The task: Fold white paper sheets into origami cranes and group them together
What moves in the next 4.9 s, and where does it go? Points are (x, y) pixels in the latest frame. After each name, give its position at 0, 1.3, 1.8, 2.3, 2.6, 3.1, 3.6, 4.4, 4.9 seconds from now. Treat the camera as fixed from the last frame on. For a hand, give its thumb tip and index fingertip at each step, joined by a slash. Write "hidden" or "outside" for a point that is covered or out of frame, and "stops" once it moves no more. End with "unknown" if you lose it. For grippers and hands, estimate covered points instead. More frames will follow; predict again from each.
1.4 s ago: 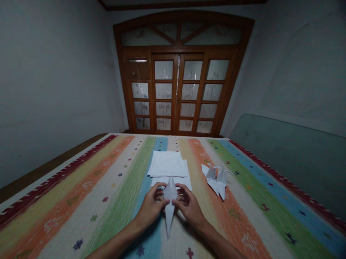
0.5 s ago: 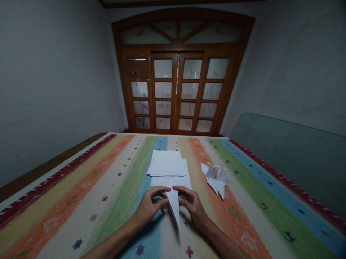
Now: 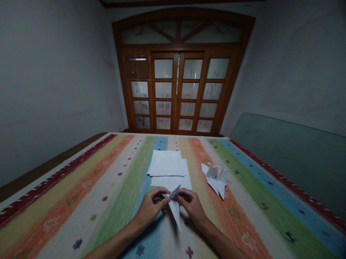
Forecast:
white origami crane: (172, 200) (171, 192) (170, 192) (171, 194) (169, 195) (169, 195) (169, 195) (169, 203) (170, 203)
left hand: (171, 199)/(171, 195) (169, 197)/(167, 194) (168, 197)/(165, 188) (173, 203)/(168, 190) (170, 202)/(166, 191) (164, 199)/(167, 193) (170, 201)/(168, 197) (167, 203)/(165, 202) (167, 204)/(167, 210)
right hand: (174, 196)/(172, 195) (174, 197)/(171, 198) (171, 198)/(172, 194) (173, 200)/(175, 188) (175, 202)/(171, 198) (174, 199)/(173, 202) (174, 197)/(174, 201) (173, 203)/(169, 205) (176, 202)/(170, 202)

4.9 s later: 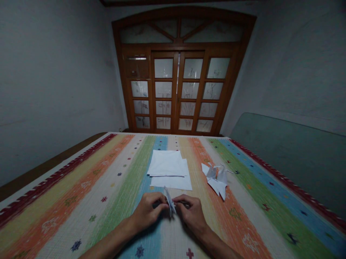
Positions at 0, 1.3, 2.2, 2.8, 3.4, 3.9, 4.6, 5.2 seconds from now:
left hand: (167, 205)/(167, 211) (165, 203)/(169, 207) (168, 206)/(170, 209) (172, 206)/(172, 194) (173, 207)/(169, 197) (170, 211)/(171, 200) (171, 213)/(172, 200) (174, 210)/(172, 202)
right hand: (176, 203)/(170, 203) (174, 203)/(169, 205) (173, 204)/(170, 204) (174, 200)/(171, 200) (176, 198)/(172, 195) (183, 200)/(175, 196) (182, 200)/(176, 200) (176, 200)/(176, 201)

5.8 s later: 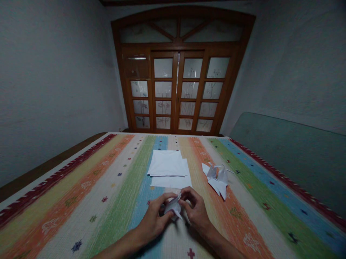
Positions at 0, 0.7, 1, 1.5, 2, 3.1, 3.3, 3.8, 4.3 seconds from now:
white origami crane: (174, 206) (173, 206) (173, 206) (168, 196) (170, 196) (201, 174) (204, 173) (205, 173) (206, 176)
left hand: (173, 214)/(177, 199) (172, 215)/(178, 199) (172, 214)/(175, 199) (167, 203)/(164, 195) (170, 204)/(166, 195) (157, 185)/(157, 186) (148, 180)/(150, 176) (146, 181)/(151, 174) (147, 179)/(151, 178)
right hand: (179, 200)/(180, 198) (179, 197)/(177, 198) (178, 196)/(180, 198) (178, 196)/(175, 193) (171, 205)/(174, 192) (204, 180)/(203, 168) (208, 178)/(207, 166) (208, 179)/(209, 168) (214, 182)/(212, 168)

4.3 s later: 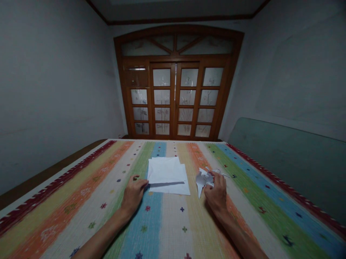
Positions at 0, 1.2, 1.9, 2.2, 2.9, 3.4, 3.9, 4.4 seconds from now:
white paper sheet: (165, 171) (169, 200) (168, 192) (169, 190) (169, 196) stops
left hand: (146, 184)/(150, 184) (160, 205)/(166, 201) (152, 196)/(156, 194) (152, 190)/(153, 187) (152, 198)/(157, 194) (162, 210)/(171, 197) (165, 210)/(169, 194) (157, 202)/(159, 186)
right hand: (210, 186)/(208, 172) (189, 203)/(181, 203) (189, 200)/(182, 199) (186, 192)/(187, 199) (187, 195)/(184, 196) (172, 215)/(168, 200) (171, 208)/(172, 191) (181, 199)/(179, 186)

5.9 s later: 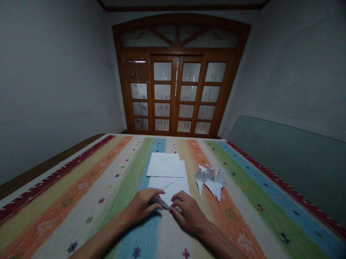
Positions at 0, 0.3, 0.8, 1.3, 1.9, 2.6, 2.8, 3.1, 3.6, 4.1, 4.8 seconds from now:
left hand: (162, 206)/(164, 195) (154, 194)/(159, 185) (159, 206)/(168, 198) (161, 206)/(168, 199) (159, 202)/(163, 201) (154, 189)/(160, 185) (157, 193)/(162, 193) (158, 202)/(165, 199) (164, 216)/(171, 197) (162, 209)/(168, 200) (161, 206)/(168, 200)
right hand: (171, 209)/(170, 211) (174, 208)/(169, 204) (172, 210)/(167, 209) (181, 199)/(176, 198) (180, 197)/(177, 198) (183, 192)/(181, 181) (183, 192)/(182, 178) (184, 197)/(179, 182) (182, 203)/(175, 180) (173, 212)/(167, 200) (174, 212)/(166, 201)

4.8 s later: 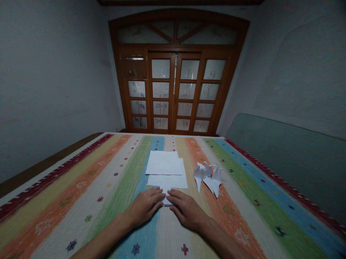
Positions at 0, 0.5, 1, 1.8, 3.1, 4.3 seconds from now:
white paper sheet: (167, 197) (166, 197) (166, 197) (165, 197) (164, 203) (162, 206)
left hand: (160, 203)/(167, 197) (162, 203)/(168, 197) (160, 206)/(168, 196) (162, 202)/(166, 200) (154, 196)/(162, 188) (150, 207)/(166, 195)
right hand: (173, 209)/(165, 199) (171, 204)/(162, 197) (170, 204)/(166, 201) (170, 209)/(165, 201) (175, 204)/(167, 187) (176, 211)/(162, 201)

